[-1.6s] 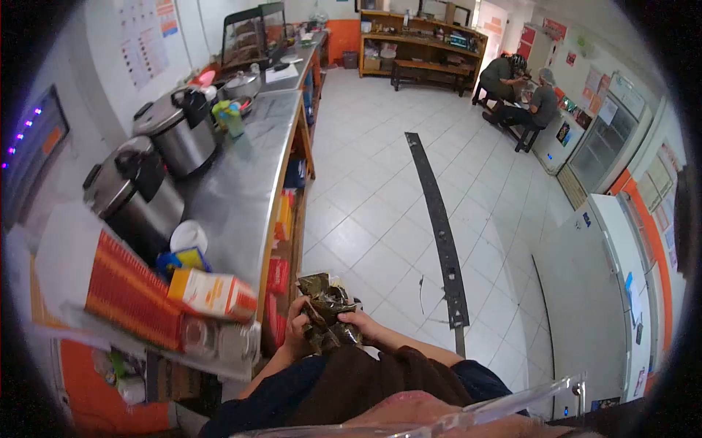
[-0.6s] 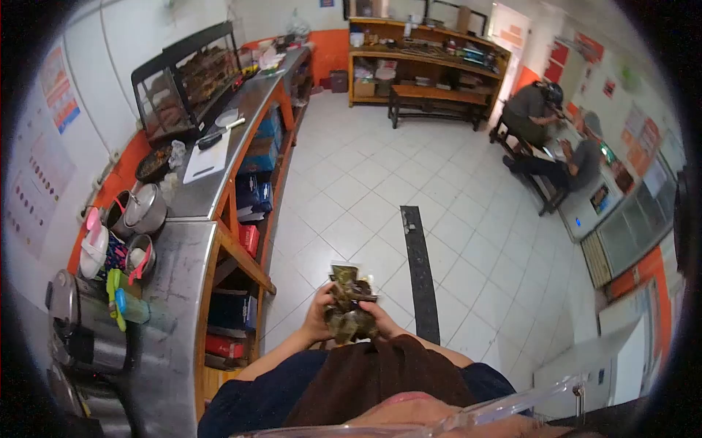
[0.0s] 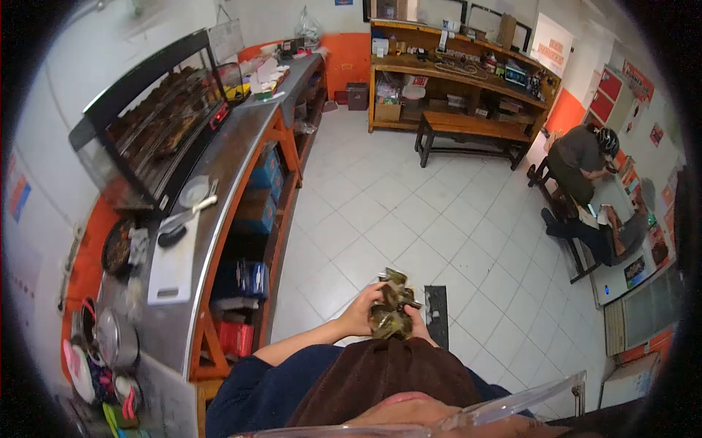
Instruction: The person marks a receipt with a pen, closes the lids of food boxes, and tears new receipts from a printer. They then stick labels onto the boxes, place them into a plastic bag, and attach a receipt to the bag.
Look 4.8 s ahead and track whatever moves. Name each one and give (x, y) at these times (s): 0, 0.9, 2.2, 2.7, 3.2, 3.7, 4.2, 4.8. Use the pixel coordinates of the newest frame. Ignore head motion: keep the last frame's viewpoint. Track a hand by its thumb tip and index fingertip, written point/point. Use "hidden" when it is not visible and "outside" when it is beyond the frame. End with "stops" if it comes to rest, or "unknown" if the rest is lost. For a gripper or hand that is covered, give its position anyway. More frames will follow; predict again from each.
bunch of dark green sauce packets: (392, 306) (349, 104) hidden hidden hidden hidden hidden hidden
left hand: (389, 325)/(384, 298) (350, 109)/(342, 99) (326, 98)/(318, 102) (337, 108)/(333, 114) (338, 115)/(335, 121) (348, 119)/(349, 125) (340, 114)/(343, 119) (317, 102)/(317, 105)
right hand: (405, 305)/(390, 303) (352, 99)/(346, 106) (316, 98)/(316, 101) (325, 105)/(326, 108) (316, 109)/(318, 112) (312, 109)/(313, 112) (313, 116)/(315, 119) (315, 83)/(315, 86)

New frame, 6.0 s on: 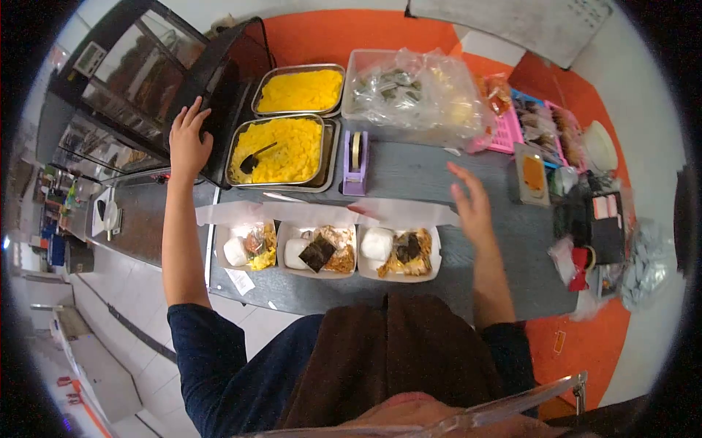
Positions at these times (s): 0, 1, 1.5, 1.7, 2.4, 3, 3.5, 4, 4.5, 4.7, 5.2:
black mesh food cover: (223, 93) (287, 116) (284, 128) (285, 129) (282, 126) (280, 130) (280, 132) (277, 132) (278, 129) (284, 142) (284, 142)
white pen: (283, 197) hidden hidden hidden hidden hidden hidden hidden hidden (293, 185) (267, 255)
white paper receipt: (240, 281) (240, 281) (240, 281) (240, 281) (240, 281) (240, 281) (240, 281) (240, 281) (240, 281) (240, 281) (231, 270)
left hand: (201, 132)/(203, 105) (324, 160)/(325, 133) (233, 291)/(230, 288) (223, 289)/(221, 287) (224, 200)/(227, 196) (224, 177)/(230, 174) (230, 177)/(231, 177) (226, 170)/(229, 172) (231, 171)/(234, 173) (223, 177)/(225, 177) (219, 275)/(209, 263)
right hand: (452, 190)/(450, 172) (301, 215)/(296, 213) (309, 203)/(303, 199) (318, 199)/(308, 197) (296, 202)/(286, 201) (304, 200)/(295, 195) (310, 209)/(297, 196) (300, 214)/(288, 205) (308, 219)/(300, 212) (326, 191)/(308, 179) (313, 237)/(334, 199)

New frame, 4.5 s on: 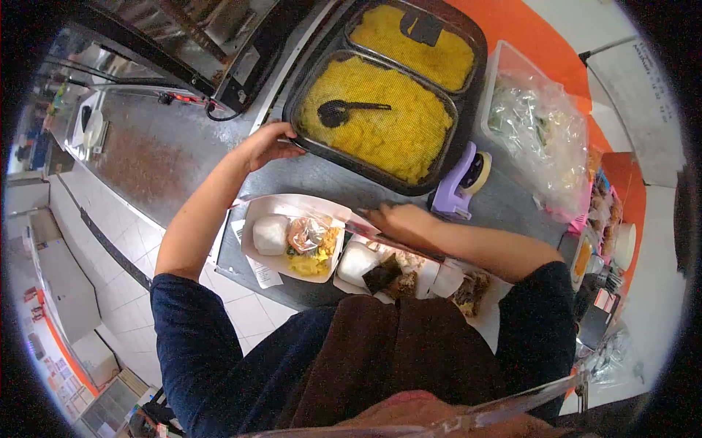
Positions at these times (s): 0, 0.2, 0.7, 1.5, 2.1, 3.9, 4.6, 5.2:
black mesh food cover: (386, 93) (390, 120) stops
white pen: hidden (418, 215) (443, 334) (319, 305) (324, 328) (303, 322) (316, 316) (309, 320)
white paper receipt: (263, 270) (263, 270) (254, 262) (298, 284) stops
left hand: (291, 126)/(293, 129) (280, 135)/(276, 129) (240, 267)/(229, 251) (297, 310)/(278, 280) stops
right hand: (382, 228)/(370, 210) (439, 226)/(418, 196) (456, 337)/(500, 309) (308, 302)/(310, 295) (308, 308)/(316, 321) (299, 319)/(298, 315) (312, 314)/(313, 311) (305, 318)/(305, 315)

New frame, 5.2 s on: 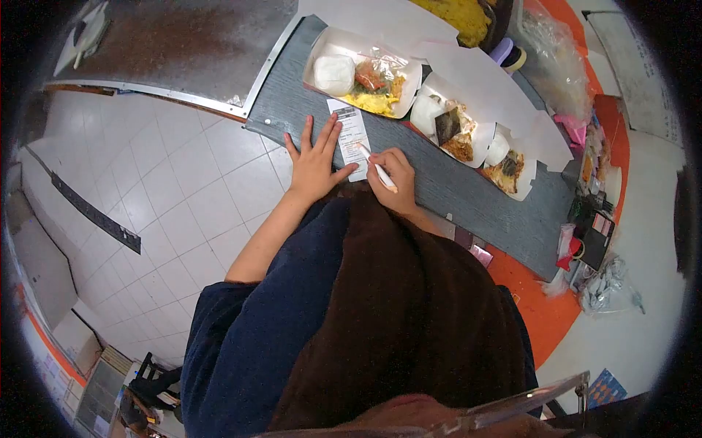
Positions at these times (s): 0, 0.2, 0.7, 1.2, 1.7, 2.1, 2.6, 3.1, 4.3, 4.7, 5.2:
white pen: (378, 169) (371, 177) (383, 170) (376, 180) (381, 180) (387, 175) (377, 185) (380, 186) (408, 163) (384, 140) (370, 140)
right hand: (372, 167)/(374, 161) (367, 174)/(368, 168) (376, 168)/(379, 163) (372, 178)/(374, 171) (379, 177)/(383, 171) (381, 171)/(386, 168) (377, 180)/(382, 176) (376, 185)/(381, 179) (381, 163)/(390, 160) (362, 153)/(366, 143) (520, 186)/(533, 188)

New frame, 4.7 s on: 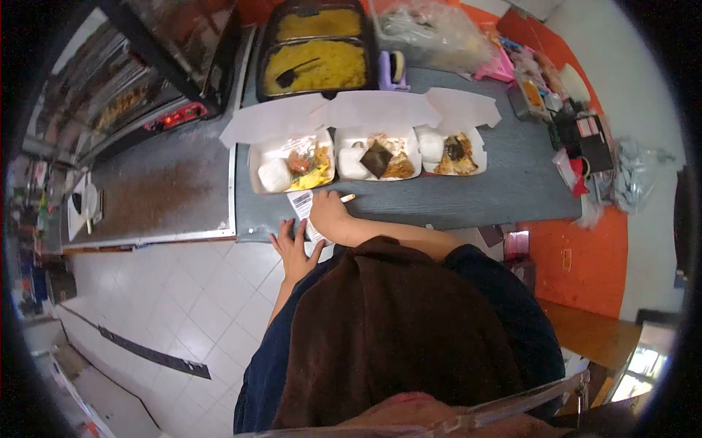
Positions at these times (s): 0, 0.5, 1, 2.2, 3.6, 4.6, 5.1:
white pen: (335, 201) (321, 207) stops
red takeaway box of chicken and rice: (451, 150) (447, 152) (474, 186) (480, 187) (502, 182) (523, 163) (523, 163)
red takeaway box of chicken and rice: (377, 155) (377, 155) (377, 155) (377, 155) (377, 155) (439, 179) (434, 190)
left hand: (322, 244)/(303, 222) (315, 240)/(303, 217) (461, 196)/(451, 182) (475, 180)/(467, 163) (462, 197)/(451, 167) (422, 192)/(425, 159) (414, 185)/(408, 166)
right hand: (324, 220)/(325, 211) (468, 160)/(481, 153) (516, 194)/(506, 195) (513, 186)/(514, 170) (497, 210)/(502, 185) (478, 183)/(475, 168) (481, 187)/(479, 168)

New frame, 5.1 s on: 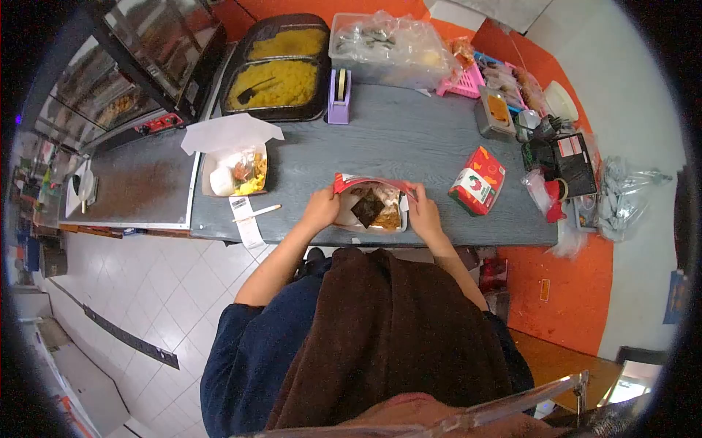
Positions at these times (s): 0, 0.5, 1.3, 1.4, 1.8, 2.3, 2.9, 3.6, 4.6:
red takeaway box of chicken and rice: (371, 206) (374, 202) (368, 205) (366, 206) (369, 207) (364, 208) (370, 202) (364, 202) (386, 150)
left hand: (336, 198)/(335, 179) (332, 213)/(326, 177) (347, 228)/(327, 184) (347, 235)/(328, 184) (370, 208)/(353, 177) (356, 238)/(363, 188) (355, 224)/(366, 192) (357, 228)/(366, 204) (190, 154)/(172, 131)
right hand: (410, 203)/(409, 183) (419, 201)/(408, 182) (403, 222)/(409, 189) (397, 225)/(405, 189) (381, 200)/(390, 176) (378, 224)/(383, 179) (389, 221)/(373, 198) (379, 237)/(369, 211) (267, 143)/(266, 108)

